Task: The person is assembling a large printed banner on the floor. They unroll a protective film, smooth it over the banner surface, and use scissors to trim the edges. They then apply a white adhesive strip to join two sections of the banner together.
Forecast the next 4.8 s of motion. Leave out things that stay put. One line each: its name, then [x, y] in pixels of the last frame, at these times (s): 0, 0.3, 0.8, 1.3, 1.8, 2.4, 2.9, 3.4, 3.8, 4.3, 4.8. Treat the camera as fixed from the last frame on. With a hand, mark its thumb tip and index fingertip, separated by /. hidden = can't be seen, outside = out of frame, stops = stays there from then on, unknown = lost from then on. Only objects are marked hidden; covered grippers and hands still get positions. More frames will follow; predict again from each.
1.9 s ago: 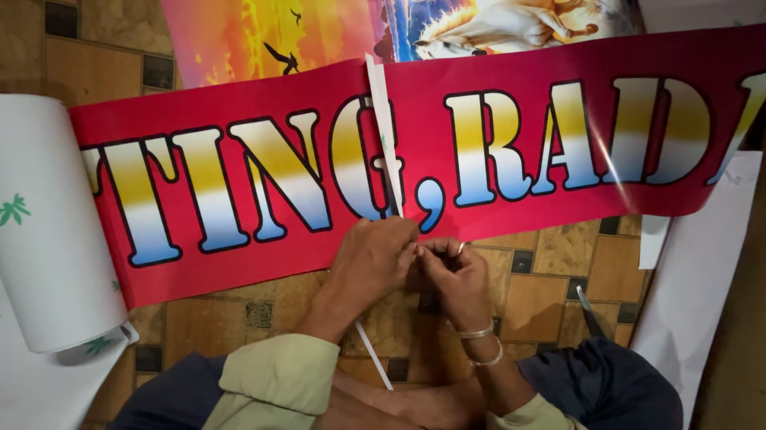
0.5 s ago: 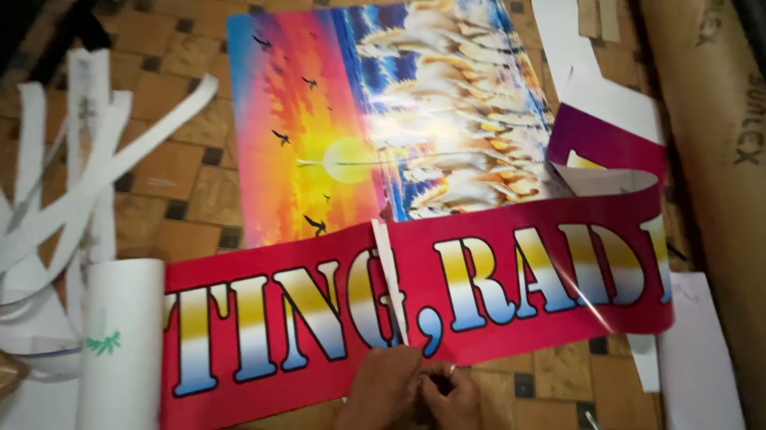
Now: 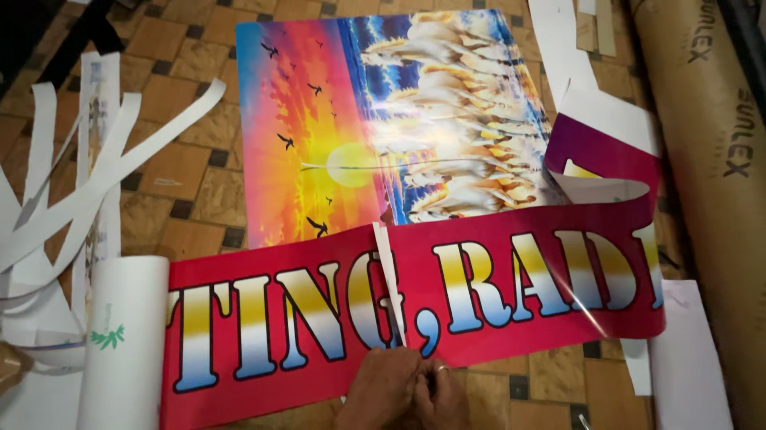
left hand: [419, 369]/[410, 374] [423, 374]/[412, 379] [415, 368]/[409, 369] [416, 374]/[406, 356] [415, 372]/[405, 358] [414, 367]/[401, 354] [414, 370]/[402, 362] [414, 373]/[400, 365] [415, 371]/[400, 359] [402, 368]/[393, 366] [399, 371]/[392, 361]

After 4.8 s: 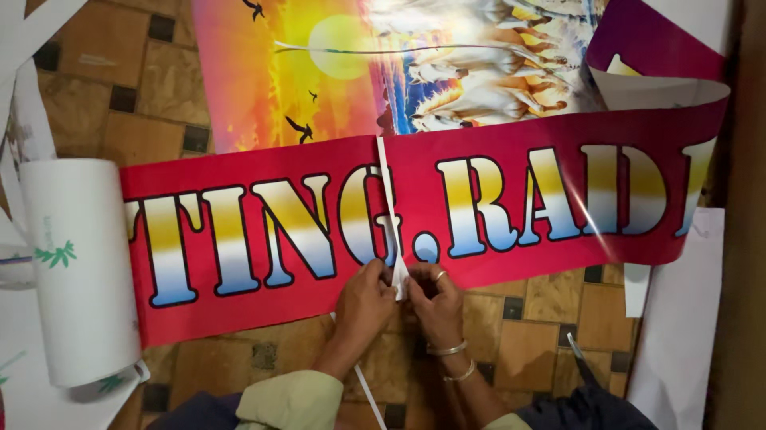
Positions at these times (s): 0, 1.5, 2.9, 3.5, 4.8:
red banner section lettered TING with rolled end: [230, 242] [227, 243] [225, 243] [225, 243] [212, 223]
left hand: [392, 285]/[385, 275] [382, 271]/[381, 227] [390, 266]/[380, 229] [382, 261]/[380, 229] [384, 238]/[380, 232]
right hand: [408, 278]/[411, 271] [405, 259]/[408, 257] [394, 201]/[390, 179] [392, 199]/[394, 177] [389, 273]/[396, 266]

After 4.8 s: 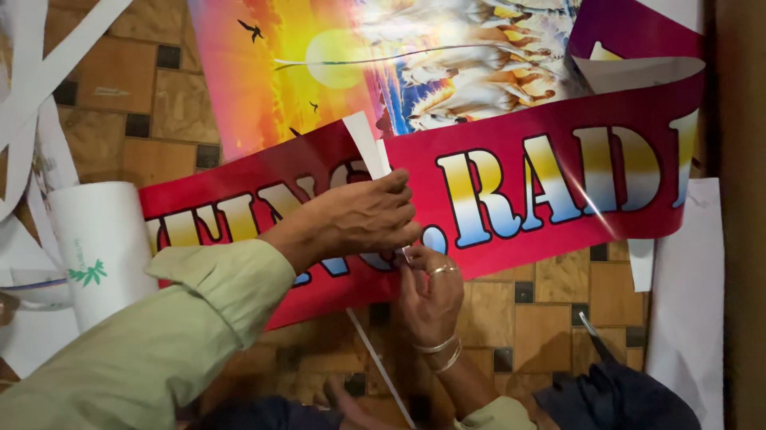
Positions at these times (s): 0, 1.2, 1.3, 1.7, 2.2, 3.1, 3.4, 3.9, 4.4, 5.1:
red banner section lettered TING with rolled end: [237, 227] [231, 218] [232, 218] [236, 214] [274, 260] [249, 249] [231, 238] [231, 245] stops
left hand: [398, 228]/[394, 223] [395, 239]/[393, 235] [401, 237]/[396, 236] [382, 224]/[379, 221] [359, 185]/[359, 181] [359, 156]/[347, 154] [369, 139]/[362, 136] [367, 141]/[358, 140] stops
right hand: [405, 262]/[411, 254] [379, 252]/[392, 239] [375, 253]/[391, 244] [391, 267]/[396, 264] [407, 295]/[416, 296] [377, 309]/[389, 309] [396, 289]/[401, 289] [414, 293]/[415, 294] [413, 300]/[411, 302] [411, 301]/[411, 307]

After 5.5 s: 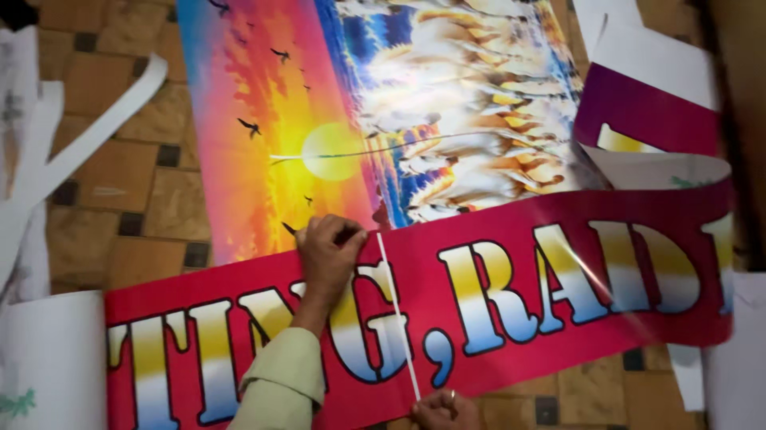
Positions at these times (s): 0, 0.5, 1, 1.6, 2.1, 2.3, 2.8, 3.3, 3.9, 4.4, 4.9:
red banner section lettered TING with rolled end: [215, 356] [212, 359] [216, 349] [216, 356] [215, 357] [213, 361] [214, 364] [215, 366] [217, 365] [226, 372] [223, 373]
left hand: [366, 234]/[357, 233] [368, 235]/[359, 233] [373, 233]/[363, 230] [372, 236]/[361, 233] [371, 236]/[362, 233] [371, 235]/[362, 233] [370, 235]/[361, 233] [370, 236]/[361, 234] [367, 243]/[360, 234] [404, 374]/[391, 338] outside/[412, 413]
right hand: [410, 397]/[417, 400] [403, 393]/[407, 402] [403, 383]/[411, 394] [399, 388]/[408, 400] [412, 398]/[420, 409] [417, 399]/[422, 408] [425, 407]/[429, 410] [423, 409]/[429, 414] [419, 414]/[427, 417] [427, 415]/[428, 417] [440, 400]/[436, 418]

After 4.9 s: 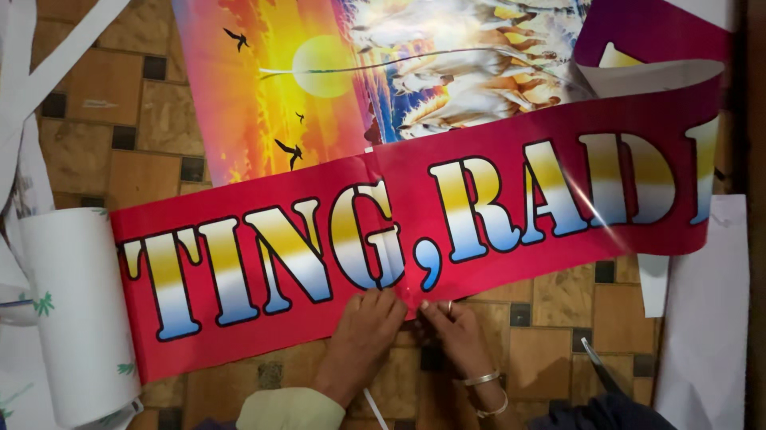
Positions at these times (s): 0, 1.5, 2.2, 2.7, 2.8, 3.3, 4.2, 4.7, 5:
red banner section lettered TING with rolled end: [227, 274] [230, 270] [220, 260] [211, 245] [212, 245] [227, 259] [215, 235] [206, 239] [204, 241]
left hand: [386, 328]/[399, 309] [347, 307]/[340, 302] [304, 296]/[287, 292] [335, 302]/[331, 286] [361, 294]/[360, 279] [357, 232]/[351, 215] [335, 143]/[326, 137] [348, 145]/[341, 138] [353, 150]/[341, 144]
right hand: [426, 304]/[421, 319] [416, 284]/[414, 251] [373, 192]/[375, 149] [390, 187]/[390, 159] [402, 198]/[397, 186] [386, 271]/[393, 270] [344, 281]/[361, 286] [372, 301]/[377, 304] [381, 302]/[382, 301]

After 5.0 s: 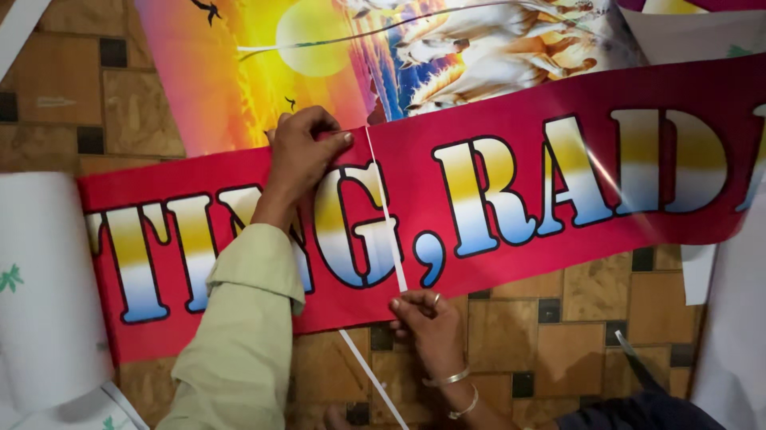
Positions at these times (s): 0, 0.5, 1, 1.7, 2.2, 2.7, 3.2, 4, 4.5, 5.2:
red banner section lettered TING with rolled end: [197, 253] [204, 266] [199, 266] [207, 263] [203, 268] [200, 269] [199, 275] [182, 283] [167, 291] [175, 274]
red banner section lettered RADIUM: [592, 167] [592, 167] [592, 167] [592, 167] [592, 167] [592, 167] [592, 167] [579, 147] [573, 116] [505, 151]
left hand: [356, 136]/[342, 129] [349, 136]/[336, 132] [348, 138]/[336, 133] [352, 133]/[347, 129] [356, 132]/[348, 127] [329, 176]/[318, 146] [378, 319]/[370, 298] [288, 320]/[279, 333] [211, 324]/[194, 342] [226, 311]/[207, 326]
right hand: [397, 300]/[398, 299] [406, 293]/[407, 296] [405, 293]/[408, 300] [404, 285]/[408, 292] [407, 289]/[408, 296] [394, 299]/[395, 301] [413, 276]/[400, 292] [359, 184]/[364, 131] [438, 234]/[424, 214] [474, 182]/[515, 144]

